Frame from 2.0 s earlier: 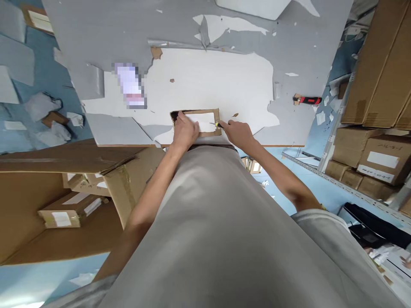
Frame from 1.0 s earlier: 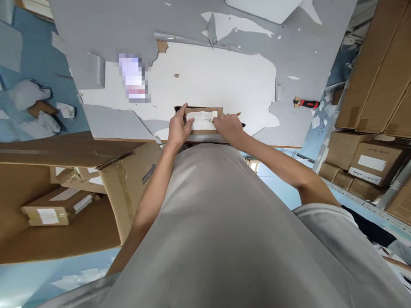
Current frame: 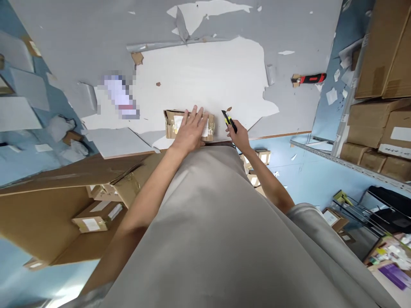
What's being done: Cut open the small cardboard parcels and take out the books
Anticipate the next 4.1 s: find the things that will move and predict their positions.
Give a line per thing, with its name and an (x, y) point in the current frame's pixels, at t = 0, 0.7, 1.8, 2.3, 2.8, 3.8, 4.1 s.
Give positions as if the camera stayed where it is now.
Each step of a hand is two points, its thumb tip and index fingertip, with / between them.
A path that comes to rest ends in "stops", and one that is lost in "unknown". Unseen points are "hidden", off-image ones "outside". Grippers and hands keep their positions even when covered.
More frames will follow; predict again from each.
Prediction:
small flat cardboard parcel with white label: (189, 125) (191, 123) (191, 125) (190, 124) (192, 124) (187, 109) (197, 107)
black and yellow utility knife: (230, 121) (222, 124) hidden hidden (221, 129) (226, 120) (225, 104)
left hand: (215, 139)/(210, 115) (218, 131)/(209, 107) (219, 131)/(212, 108) (217, 128)/(211, 108) (217, 130)/(210, 109) (200, 123)/(205, 124) (188, 124)/(180, 116)
right hand: (229, 124)/(226, 122) (221, 126)/(217, 122) unknown

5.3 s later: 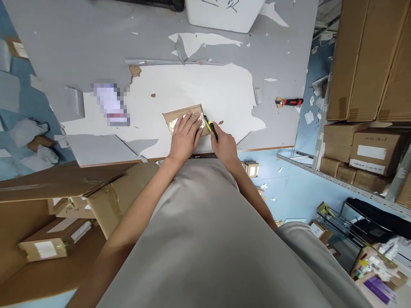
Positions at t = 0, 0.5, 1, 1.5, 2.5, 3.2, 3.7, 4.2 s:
small flat cardboard parcel with white label: (186, 122) (187, 124) (187, 124) (173, 127) (183, 125) (184, 125) (180, 128) (176, 127)
black and yellow utility knife: (211, 127) (209, 128) (221, 125) (229, 122) (225, 130) stops
left hand: (204, 130)/(205, 121) (203, 129)/(206, 121) (199, 129)/(204, 121) (170, 140)/(173, 132) (164, 129)/(163, 138) (172, 139)/(171, 125) (203, 135)/(196, 131) unknown

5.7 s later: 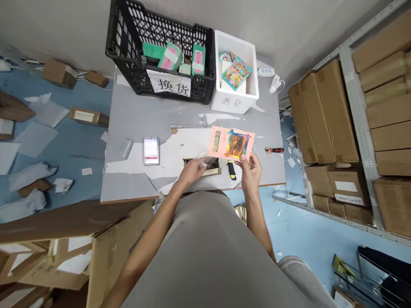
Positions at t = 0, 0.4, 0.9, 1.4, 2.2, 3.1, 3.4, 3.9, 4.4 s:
thin pink book: (231, 144) (203, 142) (186, 144) (193, 147) (217, 153) (221, 152) (217, 155) (210, 158) (214, 154)
left hand: (206, 166)/(208, 160) (198, 145)/(198, 147) (184, 152)/(181, 160) (177, 158)/(179, 164) (206, 163)/(206, 162) (207, 152)/(203, 153) (205, 153)/(201, 153) (201, 154)/(201, 150) (207, 155)/(200, 154)
right hand: (241, 155)/(240, 154) (203, 161)/(212, 149) (192, 166)/(190, 158) (201, 162)/(205, 159) (227, 159)/(220, 155) (237, 152)/(231, 148) (234, 150)/(235, 151) (228, 158)/(223, 156) (225, 151)/(225, 149)

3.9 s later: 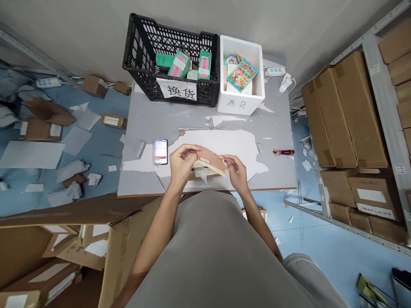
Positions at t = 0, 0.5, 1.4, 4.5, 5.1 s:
thin pink book: (209, 159) (215, 156) (213, 168) (239, 76) (239, 76)
left hand: (199, 156)/(199, 151) (203, 156)/(198, 156) (209, 170)/(206, 164) (261, 229)/(257, 229) (157, 253)/(160, 249)
right hand: (226, 160)/(221, 157) (223, 153)/(224, 151) (219, 168)/(220, 161) (272, 233)/(268, 232) (206, 216)/(208, 214)

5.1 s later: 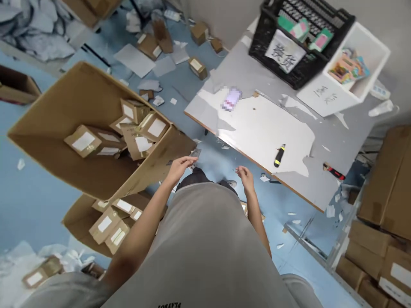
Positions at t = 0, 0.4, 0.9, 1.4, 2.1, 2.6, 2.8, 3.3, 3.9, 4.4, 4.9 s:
small cardboard parcel with yellow tape: (155, 127) (155, 127) (155, 127) (153, 127) (122, 105) (234, 108) (246, 121) stops
left hand: (195, 160)/(195, 161) (141, 150)/(145, 151) (137, 146)/(130, 145) (145, 128)/(137, 129) (122, 124)/(83, 115) unknown
right hand: (238, 166)/(237, 168) (179, 146)/(184, 149) (140, 140)/(142, 141) (142, 142)/(144, 144) (108, 125)/(132, 109) (222, 119)/(236, 118) (245, 128)/(248, 129) (209, 123)/(210, 119) (134, 148)/(135, 147) (142, 151)/(144, 151) (143, 148)/(144, 147)

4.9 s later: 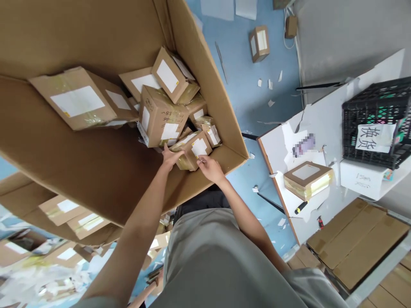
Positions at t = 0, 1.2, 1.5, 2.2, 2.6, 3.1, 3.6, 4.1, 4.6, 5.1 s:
taped cardboard parcel with white label: (193, 150) (352, 222) (325, 198) (319, 199) stops
larger cardboard parcel with white labels: (83, 100) (83, 100) (83, 100) (83, 100) (83, 100) (83, 100) (103, 122) (119, 123) (283, 157) (384, 258)
left hand: (186, 153)/(167, 142) (321, 228)/(345, 212) (307, 212)/(315, 200) (234, 178)/(230, 164) (129, 141)/(105, 132) (141, 134)/(117, 118) (137, 146)/(130, 143) (125, 160)/(116, 158) (245, 202)/(245, 192) (331, 251)/(326, 243)

